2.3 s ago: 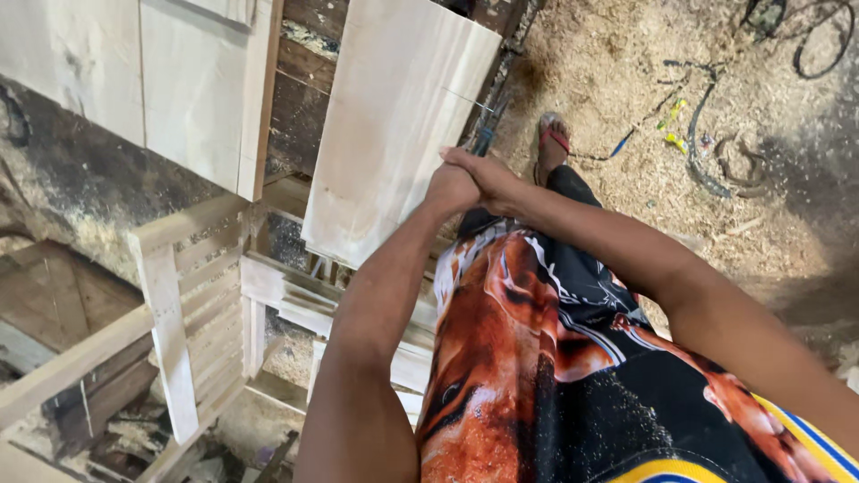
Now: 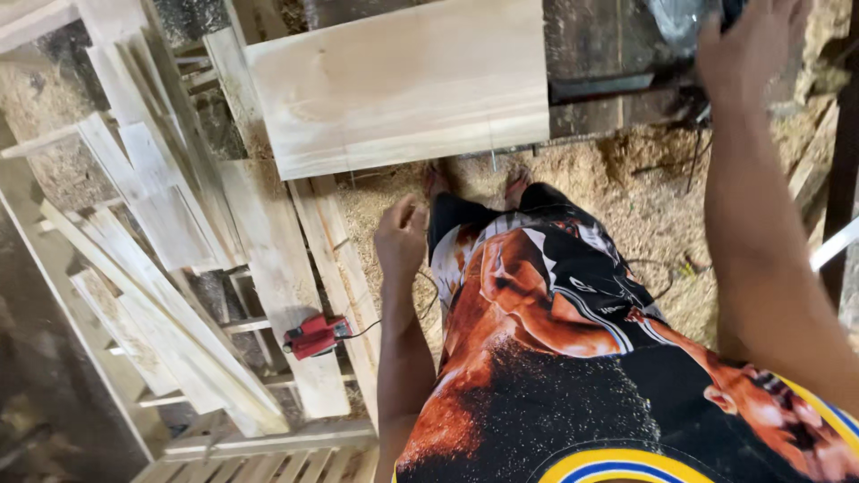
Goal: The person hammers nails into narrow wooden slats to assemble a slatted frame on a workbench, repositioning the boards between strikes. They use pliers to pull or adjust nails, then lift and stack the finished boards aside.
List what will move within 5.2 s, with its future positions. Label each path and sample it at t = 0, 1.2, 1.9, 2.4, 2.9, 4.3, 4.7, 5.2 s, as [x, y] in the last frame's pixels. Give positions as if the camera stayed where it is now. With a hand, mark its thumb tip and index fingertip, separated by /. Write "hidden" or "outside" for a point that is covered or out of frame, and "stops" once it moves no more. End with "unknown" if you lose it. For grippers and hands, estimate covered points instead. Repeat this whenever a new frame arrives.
long pale wooden board: [403, 87] [435, 86] [373, 110] [363, 113] [359, 113] [350, 77] [374, 87] [388, 73]
black-handled pliers: [730, 12] hidden outside stops
left hand: [418, 206]/[409, 195] [314, 112]/[322, 137] [273, 153]/[293, 181] [273, 171]/[302, 184] [269, 158]/[304, 185] [225, 160]/[246, 145] [259, 148]/[294, 142] [305, 134]/[299, 152]
right hand: [710, 26]/outside [557, 109]/[577, 112] [503, 100]/[541, 80] [477, 85]/[515, 56] [477, 99]/[519, 66] outside [332, 45]/[385, 31] [491, 134]/[550, 45]

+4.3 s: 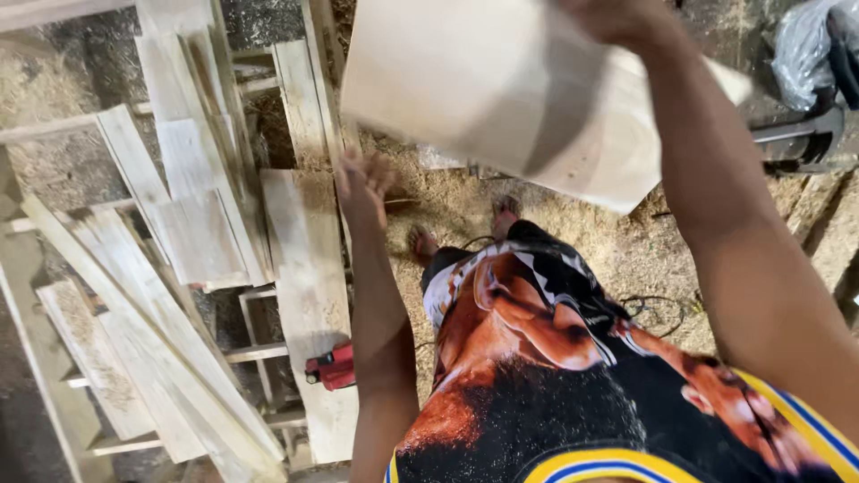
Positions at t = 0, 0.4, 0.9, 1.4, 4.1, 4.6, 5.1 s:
long pale wooden board: [537, 87] [542, 97] [554, 84] [565, 81] [622, 75] stops
left hand: [348, 159]/[359, 148] [374, 152]/[395, 153] [414, 145]/[392, 164] [422, 137]/[407, 157] [389, 196]/[384, 206] [461, 132]/[416, 117] [473, 183]/[476, 179]
right hand: outside/[559, 5] [484, 61]/[524, 58] [612, 161]/[666, 89] [621, 161]/[662, 89] unknown

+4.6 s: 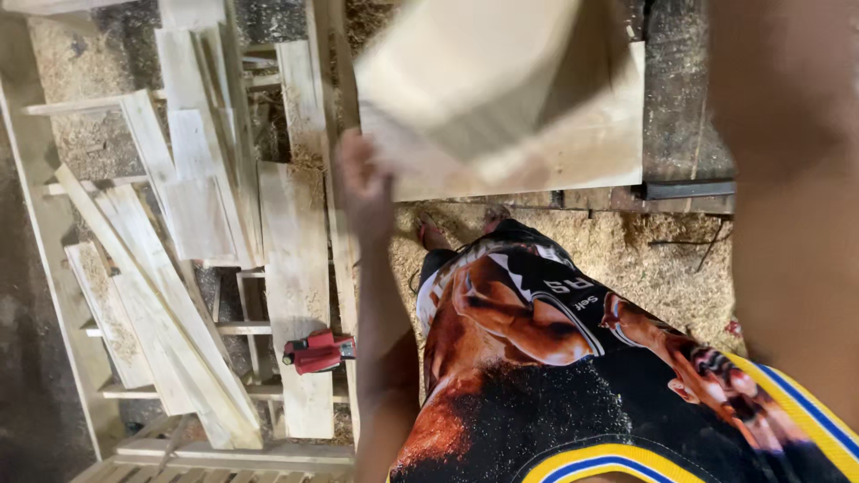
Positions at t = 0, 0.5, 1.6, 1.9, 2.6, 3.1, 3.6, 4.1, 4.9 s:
long pale wooden board: [537, 150] [537, 150] [532, 124] [526, 130] [326, 209] [289, 216] [287, 204] [294, 206] hidden
short pale wooden board: hidden [456, 147] [442, 135] [450, 134] [297, 262] [281, 260] [281, 246] [285, 251] hidden
left hand: [391, 161]/[359, 140] [427, 201]/[434, 197] [405, 201]/[374, 191] [410, 136]/[363, 140] [323, 279]/[325, 289] [311, 297]/[327, 312] [357, 273]/[344, 278] [371, 199]/[357, 203] outside

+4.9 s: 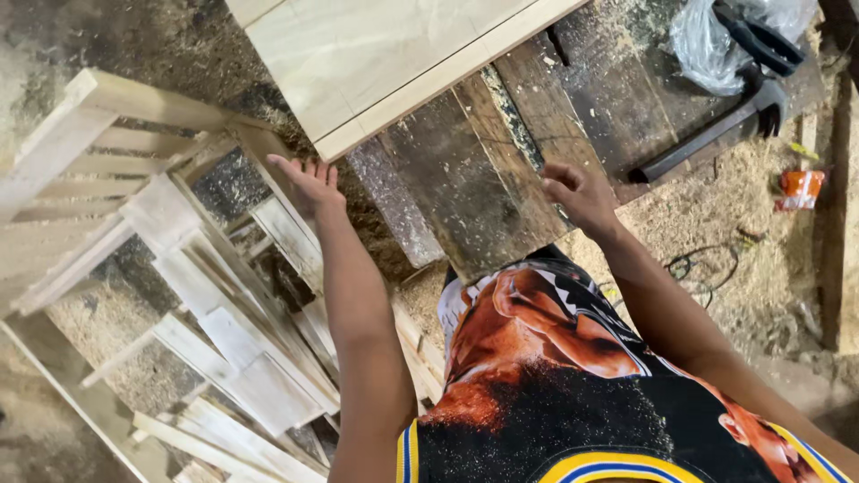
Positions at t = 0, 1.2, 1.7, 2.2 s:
left hand: [266, 156]/[289, 158] [305, 111]/[322, 127] [352, 145]/[362, 165] [451, 200]/[449, 217]
right hand: [547, 182]/[546, 169] [490, 126]/[487, 122] [528, 170]/[523, 165] [533, 239]/[530, 248]

